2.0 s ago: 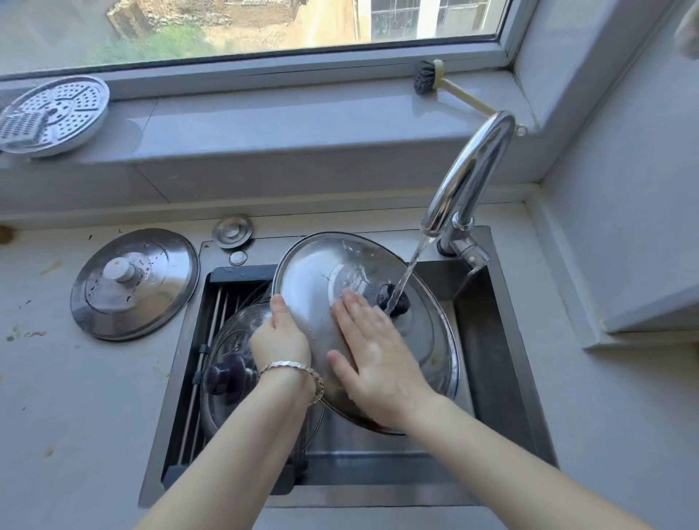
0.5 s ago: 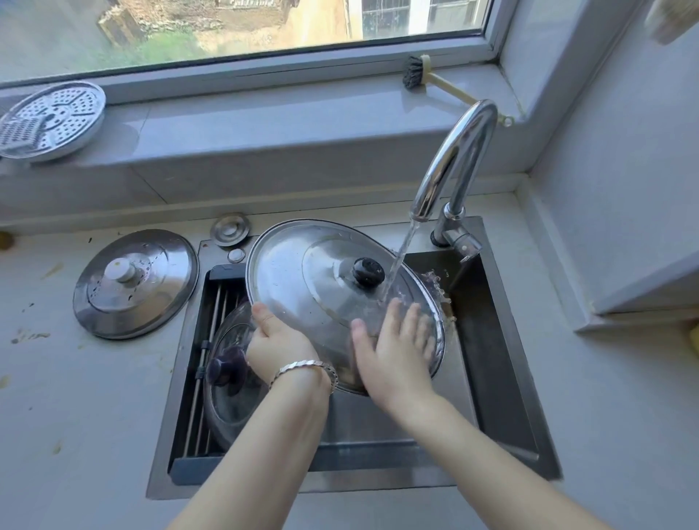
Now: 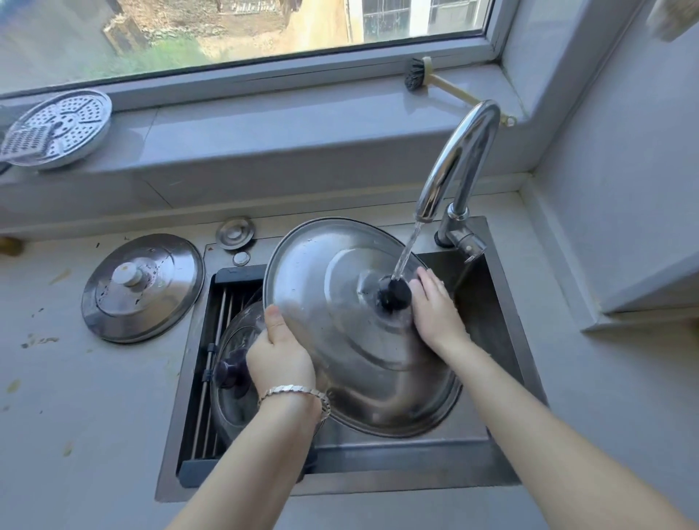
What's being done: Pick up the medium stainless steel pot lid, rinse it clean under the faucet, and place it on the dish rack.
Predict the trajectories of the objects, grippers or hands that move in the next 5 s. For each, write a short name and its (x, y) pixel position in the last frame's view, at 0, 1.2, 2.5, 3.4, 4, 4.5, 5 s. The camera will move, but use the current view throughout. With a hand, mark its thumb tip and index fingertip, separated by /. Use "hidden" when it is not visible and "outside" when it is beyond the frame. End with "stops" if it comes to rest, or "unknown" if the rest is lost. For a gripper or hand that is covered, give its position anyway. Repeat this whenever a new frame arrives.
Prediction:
large steel pot lid with black knob: (366, 322) (390, 352) (380, 308) (362, 319) (361, 319) (413, 363) (484, 370)
left hand: (265, 300)/(300, 327) (310, 295)/(342, 338) (292, 264)/(330, 298) (254, 267)/(282, 310) (248, 273)/(276, 315) (364, 331)/(374, 329) (367, 349)/(370, 372)
right hand: (412, 281)/(417, 266) (322, 289)/(336, 256) (307, 270)/(306, 241) (371, 270)/(387, 275) (378, 285)/(393, 286) (377, 393)/(381, 354) (516, 287)/(504, 273)

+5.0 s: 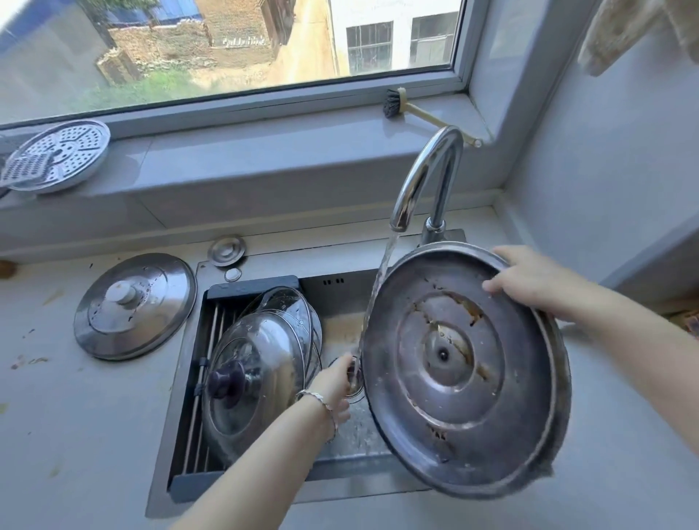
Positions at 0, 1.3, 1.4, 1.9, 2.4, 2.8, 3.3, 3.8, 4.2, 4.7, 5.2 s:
large steel pot lid with black knob: (461, 366) (369, 330) (368, 327) (332, 306) (324, 312) (338, 333) (363, 344) (382, 358) (373, 362) (344, 335) (399, 325)
left hand: (354, 353)/(357, 374) (266, 323)/(282, 348) (268, 322)/(288, 349) (234, 316)/(259, 349) (232, 323)/(261, 353) (242, 323)/(250, 369) (267, 318)/(261, 364) (281, 323)/(275, 368) (281, 316)/(271, 361) (267, 279)/(270, 309) (308, 351)/(313, 361)
right hand: (485, 288)/(475, 276) (370, 362)/(364, 305) (359, 379)/(351, 319) (357, 385)/(352, 348) (350, 412)/(333, 353) (379, 327)/(396, 291) (354, 307)/(378, 275) (312, 339)/(316, 291) (330, 298)/(340, 263) (409, 324)/(405, 340) (459, 249)/(463, 260)

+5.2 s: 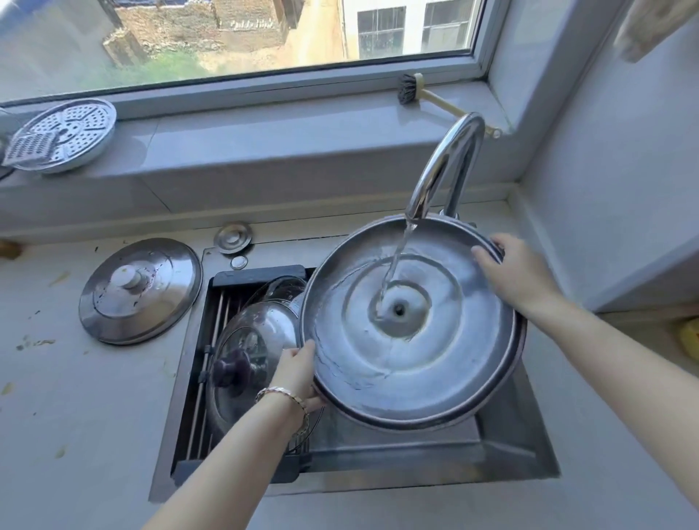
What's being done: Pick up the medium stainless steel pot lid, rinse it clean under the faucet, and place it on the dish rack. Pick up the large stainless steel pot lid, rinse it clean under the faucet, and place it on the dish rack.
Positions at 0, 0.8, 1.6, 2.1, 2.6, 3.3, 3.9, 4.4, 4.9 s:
large steel pot lid with black knob: (410, 320) (370, 345) (377, 334) (439, 382) (376, 357) (219, 339) (247, 343) (245, 351) (245, 351)
medium steel pot lid with white knob: (140, 291) (140, 291) (140, 291) (140, 291) (140, 291) (140, 291) (140, 291) (138, 290) (180, 283)
left hand: (315, 343)/(319, 352) (311, 295)/(302, 303) (348, 304)/(339, 306) (327, 349)/(332, 354) (258, 379)/(264, 384) (177, 373)/(196, 382) (190, 380)/(197, 383) (129, 279)/(130, 262) (148, 255)/(145, 237)
right hand: (475, 243)/(478, 255) (434, 323)/(439, 314) (370, 346)/(365, 341) (423, 303)/(425, 321) (360, 236)/(369, 256) (293, 283)/(288, 295) (303, 301)/(330, 280) (222, 281)/(225, 272) (228, 254)/(247, 250)

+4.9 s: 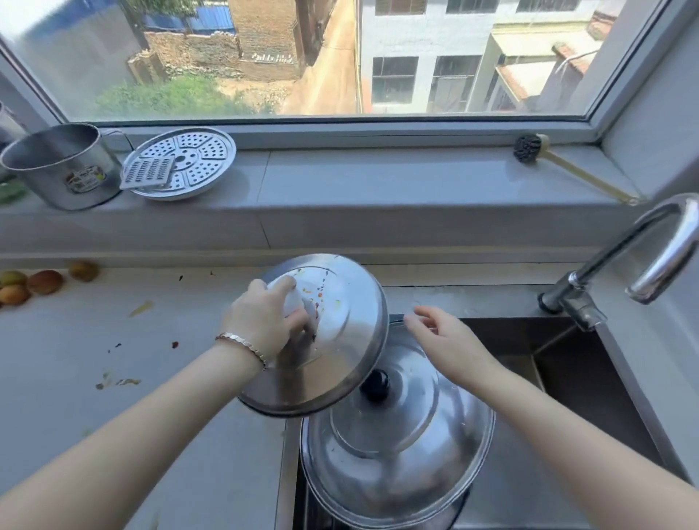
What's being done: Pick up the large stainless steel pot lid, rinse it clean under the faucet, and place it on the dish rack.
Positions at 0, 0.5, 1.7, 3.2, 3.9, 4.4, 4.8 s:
medium steel pot lid with white knob: (313, 333) (698, 416) (570, 375) (575, 368) (587, 363) (588, 387) (551, 398)
chrome faucet handle: (585, 314) hidden (601, 312) (629, 319) stops
left hand: (302, 305)/(292, 283) (649, 396)/(596, 361) (524, 326)/(539, 358) (511, 341)/(545, 364) (519, 344)/(561, 352) (522, 358)/(526, 356) (539, 373)/(571, 385)
right hand: (402, 313)/(403, 307) outside (588, 312)/(581, 328) (570, 386)/(535, 318) (564, 412)/(520, 338) (553, 383)/(503, 324) (545, 367)/(541, 352)

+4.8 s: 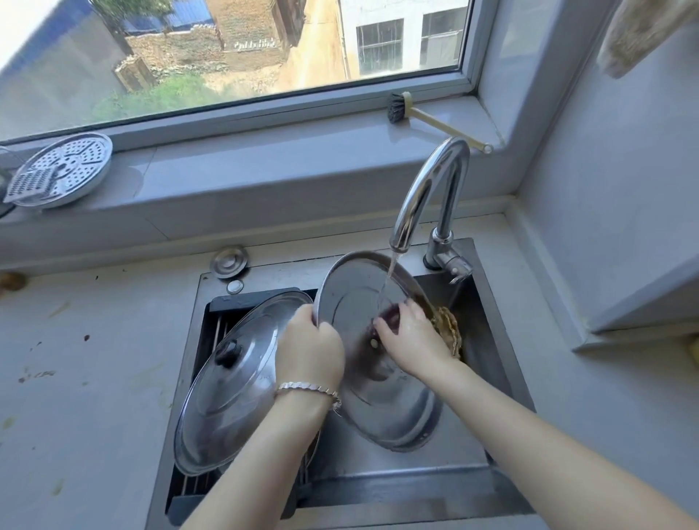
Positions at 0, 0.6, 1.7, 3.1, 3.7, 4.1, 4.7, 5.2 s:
medium steel pot lid with white knob: (379, 349) (369, 349) (406, 343) (345, 277) (377, 290) (419, 352) (447, 395) (398, 348)
left hand: (314, 325)/(323, 332) (308, 294)/(309, 321) (315, 317)/(332, 331) (261, 288)/(262, 283) (298, 311)/(302, 305) (341, 325)/(353, 346) (396, 332)/(375, 349) (330, 291)/(353, 332)
right hand: (378, 321)/(392, 308) (384, 336)/(399, 317) (328, 324)/(320, 285) (355, 402)/(357, 365) (382, 291)/(424, 272) (357, 380)/(339, 339) (457, 385)/(430, 377) (356, 289)/(366, 263)

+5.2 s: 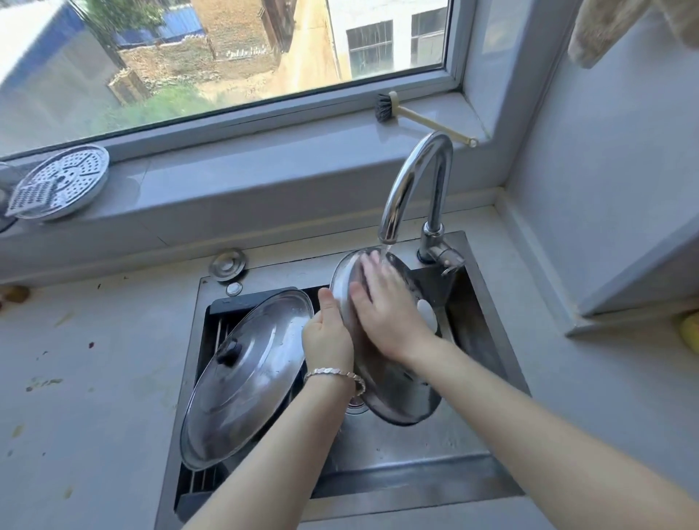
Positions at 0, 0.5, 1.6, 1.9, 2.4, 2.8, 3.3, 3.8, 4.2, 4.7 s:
medium steel pot lid with white knob: (391, 337) (389, 337) (360, 315) (318, 294) (327, 304) (317, 292) (382, 350) (336, 324) (339, 325) (350, 328)
left hand: (323, 285)/(346, 323) (313, 294)/(339, 334) (301, 286)/(314, 334) (231, 287)/(268, 296) (247, 304)/(293, 316) (242, 297)/(290, 307) (313, 288)/(321, 333) (249, 287)/(275, 319) (249, 286)/(277, 318) (305, 274)/(305, 321)
right hand: (348, 281)/(357, 257) (338, 265)/(349, 246) (343, 243)/(364, 236) (332, 339)/(327, 303) (373, 287)/(393, 295) (380, 289)/(381, 301) (356, 243)/(340, 258) (361, 282)/(362, 295) (368, 265)/(369, 292) (394, 300)/(390, 322)

